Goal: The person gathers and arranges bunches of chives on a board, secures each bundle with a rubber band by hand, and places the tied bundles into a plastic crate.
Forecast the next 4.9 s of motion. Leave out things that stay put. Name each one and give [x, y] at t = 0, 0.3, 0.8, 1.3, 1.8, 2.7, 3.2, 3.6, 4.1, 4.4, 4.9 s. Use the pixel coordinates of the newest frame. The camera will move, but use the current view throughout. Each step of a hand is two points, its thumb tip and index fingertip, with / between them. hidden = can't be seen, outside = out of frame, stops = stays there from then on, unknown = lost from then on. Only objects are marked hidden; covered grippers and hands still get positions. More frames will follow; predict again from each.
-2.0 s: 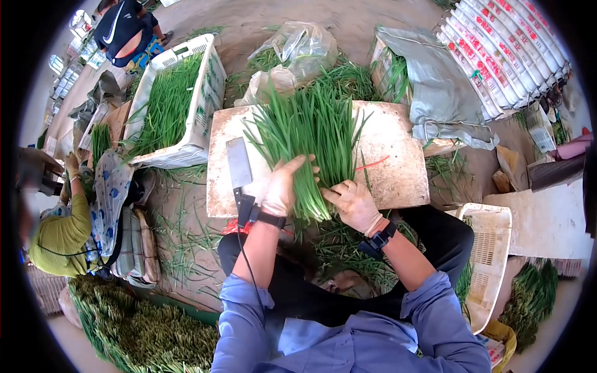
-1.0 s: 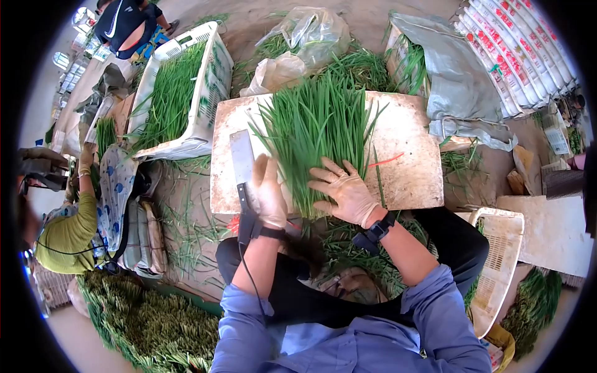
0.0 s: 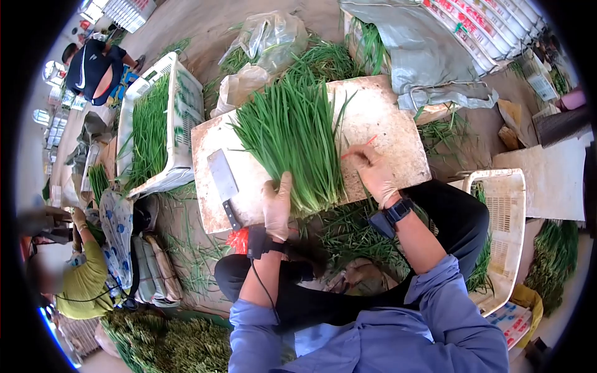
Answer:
bunch of green chives: [294, 142] [297, 143] [293, 142] [286, 145] [289, 144] [289, 145] [286, 148] [284, 149] [275, 149] stops
single chive leaf: hidden hidden hidden hidden hidden [306, 168] [289, 38] hidden hidden hidden hidden
left hand: [286, 175]/[285, 182] [299, 173]/[276, 169] [296, 178]/[276, 168] [294, 178]/[275, 167] [305, 179]/[274, 163] [302, 190]/[271, 168] [296, 191]/[270, 166] [293, 194]/[270, 167] [293, 193]/[272, 170] [289, 188]/[274, 169] [296, 184]/[273, 167]
right hand: [351, 157]/[349, 150] [348, 169]/[349, 162] [315, 181]/[313, 179] [314, 180]/[313, 178] [323, 174]/[330, 168] [324, 172]/[326, 176] [336, 40]/[329, 53] [319, 179]/[330, 177] [286, 181]/[302, 176] [293, 175]/[298, 178] [299, 175]/[310, 178]

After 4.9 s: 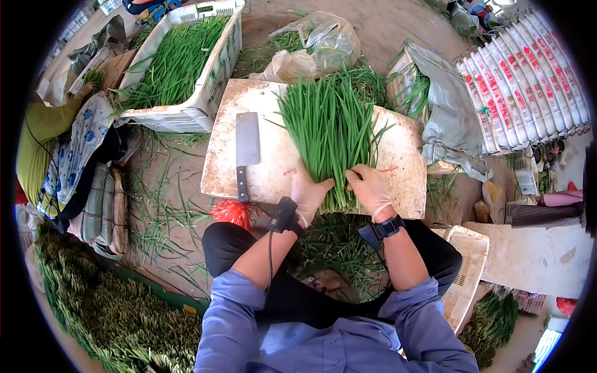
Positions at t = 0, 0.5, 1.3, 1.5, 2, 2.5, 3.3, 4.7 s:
bunch of green chives: [329, 140] [329, 140] [333, 141] [335, 141] [336, 141] [337, 143] [341, 137] [343, 138]
left hand: [328, 179]/[312, 154] [337, 178]/[314, 157] [336, 185]/[309, 159] [336, 185]/[308, 156] [337, 171]/[312, 156] [339, 169]/[311, 158] [352, 175]/[316, 150] [357, 196]/[325, 149]
right hand: [345, 172]/[348, 178] [345, 188]/[350, 188] [381, 240]/[379, 243] [381, 279]/[378, 278] [349, 202]/[357, 204] [388, 234]/[389, 235] [352, 177]/[349, 167] [350, 188]/[350, 186]

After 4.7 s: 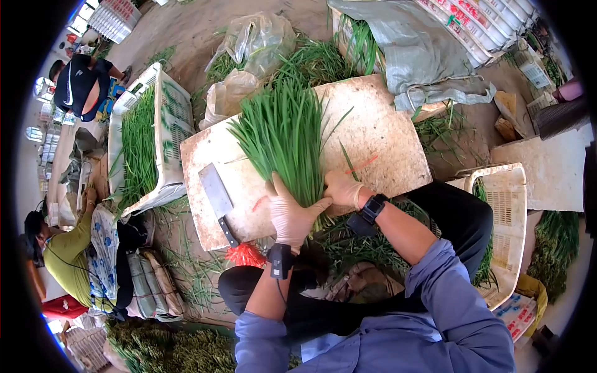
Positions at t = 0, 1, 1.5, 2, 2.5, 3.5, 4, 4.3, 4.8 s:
bunch of green chives: [287, 149] [296, 148] [295, 148] [292, 145] [289, 150] [284, 161] stops
red tie band: [360, 165] [360, 165] [360, 165] [337, 177] [302, 182] [280, 174] stops
left hand: [327, 203]/[271, 174] [322, 199]/[277, 172] [330, 201]/[280, 171] [327, 200]/[281, 170] [325, 201]/[275, 174] [256, 210]/[241, 198] [256, 205]/[250, 209] [254, 205]/[250, 198] [256, 197]/[256, 192]
right hand: [320, 196]/[323, 190] [332, 203]/[336, 200] [334, 191]/[331, 187] [353, 171]/[349, 166] [308, 176]/[301, 176] [295, 178]/[297, 181] stops

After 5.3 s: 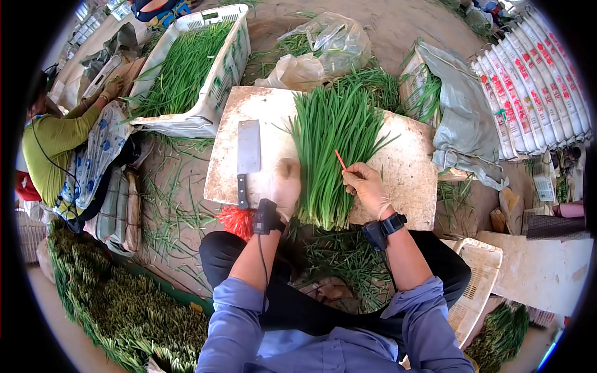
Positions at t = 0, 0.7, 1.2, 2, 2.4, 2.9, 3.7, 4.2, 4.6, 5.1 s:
bunch of green chives: [332, 154] [344, 151] [344, 152] [342, 153] [342, 153] [346, 153] [355, 155] [358, 154] [356, 154] [349, 144]
red tie band: [341, 161] [338, 176] [336, 178] [334, 176] [335, 176] [354, 178] [356, 180] [374, 181] [366, 184] [371, 182]
left hand: [296, 165]/[298, 165] [331, 175]/[328, 170] [332, 178]/[329, 171] [328, 176]/[330, 169] [332, 177]/[332, 174] [350, 175]/[349, 171] [353, 190]/[342, 170] [363, 188]/[384, 167] [355, 186]/[368, 169] [364, 184]/[363, 181]
right hand: [344, 172]/[344, 175] [344, 186]/[347, 185] [343, 186]/[348, 183] [344, 180]/[346, 180] [341, 179]/[345, 177] [353, 182]/[354, 178] [379, 178]/[378, 178] [373, 180]/[374, 179] [388, 184]/[387, 186] [383, 180]/[381, 182]

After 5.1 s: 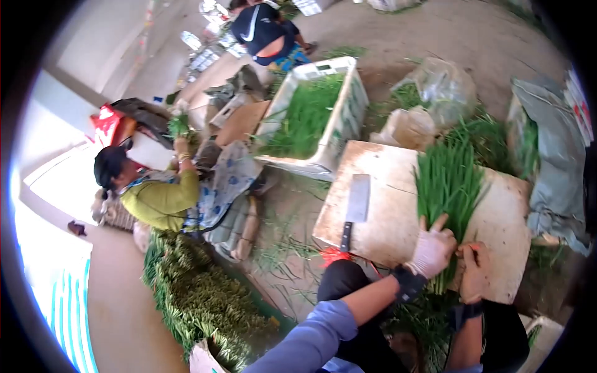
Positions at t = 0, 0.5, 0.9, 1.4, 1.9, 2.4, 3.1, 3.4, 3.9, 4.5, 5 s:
bunch of green chives: [445, 207] [443, 212] [438, 217] [424, 222] [411, 225] [414, 225] [421, 235] [415, 247] [446, 208] [446, 247] [447, 240]
red tie band: [459, 248] [446, 244] [427, 237] [427, 237] [427, 237] [427, 237] [424, 251] [418, 265] [434, 275] hidden hidden
left hand: [449, 249]/[449, 246] [434, 236]/[433, 218] [420, 240]/[421, 236] [410, 250]/[421, 249] [403, 249]/[418, 251] [409, 254]/[418, 248] [401, 256]/[420, 258] [405, 265]/[422, 273] [414, 290]/[424, 262] [415, 287]/[422, 271] [412, 279]/[420, 265]
right hand: [467, 248]/[464, 250] [466, 256]/[464, 254] [451, 258]/[452, 255] [451, 254]/[450, 251] [418, 274]/[426, 276] [414, 288]/[421, 292] [420, 261]/[431, 251] [410, 283]/[410, 268] [423, 286]/[433, 258] [422, 295]/[427, 271] [420, 290]/[426, 269]

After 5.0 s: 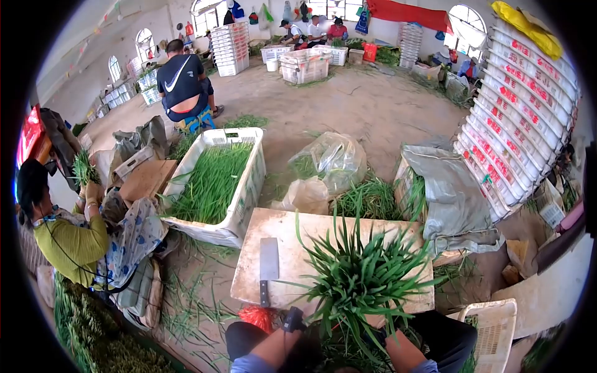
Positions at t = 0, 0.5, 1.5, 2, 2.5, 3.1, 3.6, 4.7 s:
bunch of green chives: [359, 275] [354, 293] [335, 265] [333, 265] [319, 261] [313, 292] [313, 294] [323, 297]
red tie band: hidden hidden [341, 285] [341, 284] [351, 280] [341, 309] [346, 319] [346, 319]
left hand: [338, 313]/[340, 300] [341, 313]/[343, 301] [341, 293]/[342, 287] [338, 296]/[336, 291] [338, 295]/[346, 280] [340, 300]/[350, 277] [339, 310]/[353, 280] [337, 316]/[355, 294]
right hand: [350, 317]/[347, 302] [352, 315]/[350, 301] [348, 292]/[351, 282] [350, 278]/[349, 278] [344, 300]/[346, 298] [335, 324]/[339, 323] [372, 303]/[371, 299] [376, 312]/[377, 309]

